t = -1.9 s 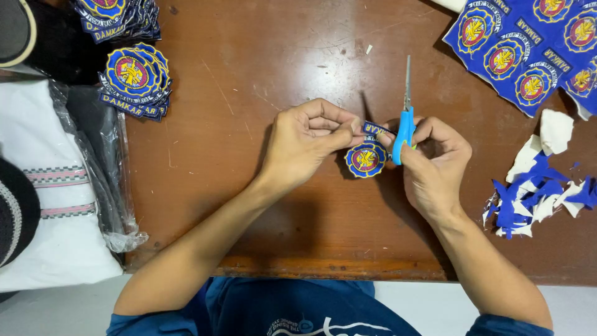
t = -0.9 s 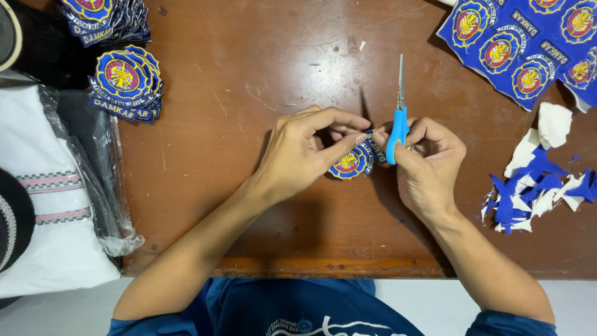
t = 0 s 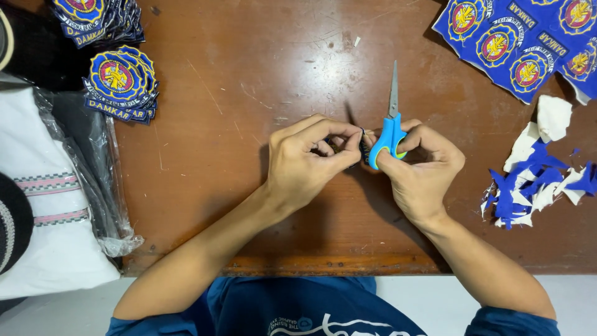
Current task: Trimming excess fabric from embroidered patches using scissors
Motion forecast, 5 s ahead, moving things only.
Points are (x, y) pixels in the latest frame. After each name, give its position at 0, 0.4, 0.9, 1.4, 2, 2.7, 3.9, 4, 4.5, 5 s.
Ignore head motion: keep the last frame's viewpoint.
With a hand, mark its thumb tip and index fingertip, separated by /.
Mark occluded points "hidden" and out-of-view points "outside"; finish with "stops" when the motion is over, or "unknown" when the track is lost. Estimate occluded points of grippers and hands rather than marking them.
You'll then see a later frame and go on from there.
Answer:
blue-handled scissors: (392, 119) (394, 114) (384, 122) (370, 148) (367, 147) (369, 145) (383, 116) (383, 116) (386, 112) (415, 92)
single embroidered DAMKAR patch: (351, 147) (347, 147) (334, 140) (319, 126) (318, 123) (319, 126) (338, 135) (342, 140) (350, 137) (344, 129)
left hand: (355, 138)/(356, 135) (356, 138)/(357, 132) (347, 130)/(341, 118) (331, 115)/(325, 110) (331, 114)/(327, 113) (329, 118)/(325, 110) (340, 124)/(337, 114) (345, 130)/(343, 121) (324, 126)/(332, 94) (342, 125)/(348, 96)
right hand: (374, 147)/(395, 156) (372, 141)/(394, 153) (368, 156)/(390, 167) (371, 179)/(395, 190) (368, 178)/(390, 188) (370, 175)/(391, 189) (365, 145)/(393, 162) (365, 145)/(393, 160) (368, 143)/(397, 155) (389, 115)/(408, 138)

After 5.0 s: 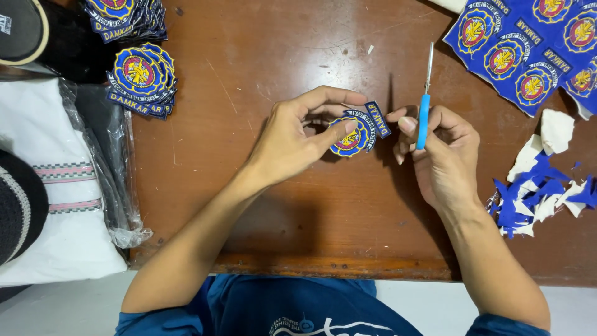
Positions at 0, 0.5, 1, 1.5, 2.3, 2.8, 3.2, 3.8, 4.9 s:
blue-handled scissors: (425, 98) (421, 101) (404, 111) (382, 142) (374, 145) stops
single embroidered DAMKAR patch: (356, 131) (359, 124) (351, 114) (329, 107) (325, 106) (323, 105) (324, 105) (324, 106) (321, 101)
left hand: (355, 127)/(361, 99) (356, 124)/(359, 88) (343, 116)/(337, 76) (349, 104)/(345, 87) (347, 101)/(339, 86) (347, 98)/(341, 83) (348, 99)/(340, 85) (347, 98)/(339, 84) (344, 93)/(336, 79)
right hand: (399, 120)/(417, 143) (393, 126)/(412, 147) (373, 140)/(392, 140) (373, 178)/(375, 170) (367, 181)/(381, 179) (364, 182)/(380, 181) (365, 180)/(383, 179) stops

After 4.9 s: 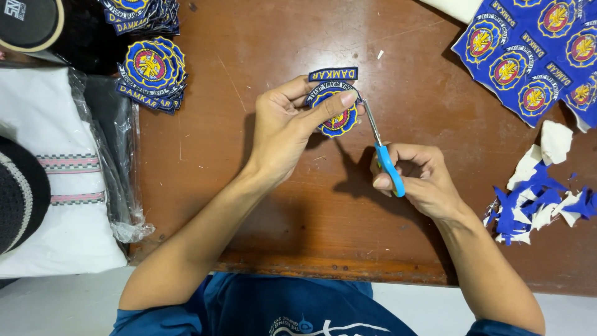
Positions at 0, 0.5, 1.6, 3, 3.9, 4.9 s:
single embroidered DAMKAR patch: (335, 104) (336, 111) (348, 119) (350, 119) (338, 99) (333, 107)
left hand: (359, 96)/(350, 82) (350, 97)/(338, 89) (354, 98)/(339, 104) (354, 99)/(339, 100) (352, 99)/(345, 72) (346, 100)/(334, 88)
right hand: (373, 180)/(388, 182) (369, 181)/(382, 183) (364, 182)/(370, 179) (362, 177)/(373, 179) (379, 182)/(386, 181) (371, 186)/(374, 182)

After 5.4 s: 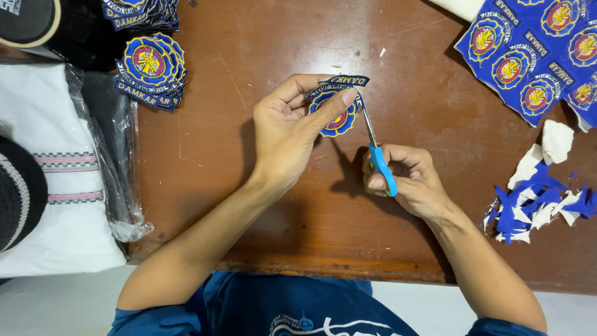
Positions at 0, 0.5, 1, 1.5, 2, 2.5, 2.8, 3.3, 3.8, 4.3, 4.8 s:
blue-handled scissors: (375, 147) (377, 147) (374, 146) (376, 145) (389, 135) (416, 121) (418, 119) (427, 116) (445, 113) (437, 111) (427, 114)
single embroidered DAMKAR patch: (336, 106) (336, 106) (337, 107) (336, 105) (339, 100) (347, 104) (350, 107) (351, 103) (377, 128) (384, 128) (383, 141)
left hand: (349, 98)/(339, 84) (347, 97)/(339, 83) (348, 98)/(339, 84) (347, 95)/(339, 82) (342, 92)/(339, 79) (356, 106)/(347, 82) (356, 108)/(348, 83) (363, 110)/(358, 94) (349, 135)/(383, 142) (376, 132)/(378, 82) (378, 140)/(392, 118)
right hand: (371, 184)/(378, 182) (374, 184)/(376, 180) (368, 183)/(379, 182) (371, 180)/(377, 181) (378, 166)/(387, 174) (386, 147)/(410, 151) (386, 146)/(414, 149) (395, 147)/(415, 147) (408, 143)/(433, 148) (404, 140)/(435, 148) (399, 142)/(430, 150)

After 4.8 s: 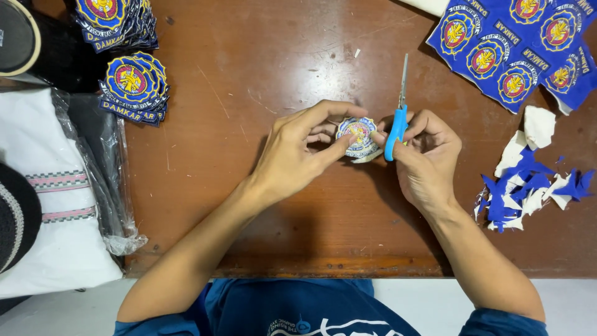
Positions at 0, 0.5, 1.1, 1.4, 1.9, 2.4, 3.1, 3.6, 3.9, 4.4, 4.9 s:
blue-handled scissors: (401, 110) (391, 120) (393, 120) (408, 117) (373, 148) (362, 148) (366, 148) (365, 145) (366, 144) (396, 115) (408, 111)
single embroidered DAMKAR patch: (359, 139) (357, 145) (354, 147) (353, 137) (338, 127) (335, 131) (338, 126) (343, 125) (345, 123) (361, 135) (370, 127)
left hand: (352, 139)/(363, 116) (356, 134)/(358, 130) (353, 138)/(349, 128) (339, 122)/(339, 112) (329, 112)/(328, 99) (330, 111)/(330, 100) (328, 107)/(330, 94) (330, 107)/(333, 95) (329, 105)/(333, 94) (345, 118)/(346, 109) (333, 133)/(341, 106)
right hand: (377, 139)/(407, 144) (369, 142)/(394, 149) (369, 141)/(392, 148) (375, 138)/(395, 140) (373, 180)/(374, 187) (374, 173)/(373, 195) (380, 168)/(375, 194) (384, 159)/(378, 193) (382, 160)/(379, 192) (373, 140)/(396, 154) (379, 131)/(404, 149)

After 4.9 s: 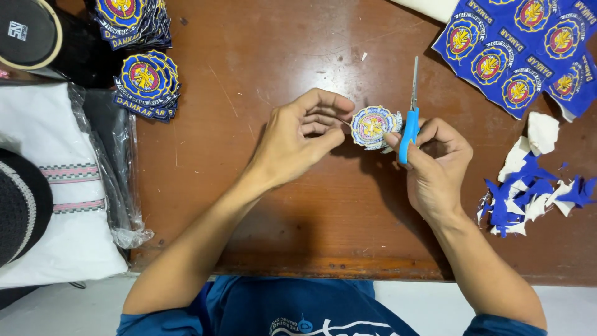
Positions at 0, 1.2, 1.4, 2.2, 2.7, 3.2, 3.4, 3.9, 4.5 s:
blue-handled scissors: (413, 113) (404, 117) (390, 127) (374, 134) (373, 136) (370, 138) stops
single embroidered DAMKAR patch: (376, 129) (358, 145) (344, 127) (331, 124) (326, 124) (319, 122) (317, 121) (315, 116) (315, 115)
left hand: (340, 133)/(348, 106) (364, 142)/(364, 102) (349, 124)/(345, 87) (340, 113)/(336, 100) (339, 112)/(332, 101) (336, 111)/(331, 104) stops
right hand: (384, 133)/(408, 150) (376, 142)/(402, 157) (376, 145)/(398, 152) (374, 147)/(401, 150) (371, 148)/(400, 151) (370, 150)/(398, 153) stops

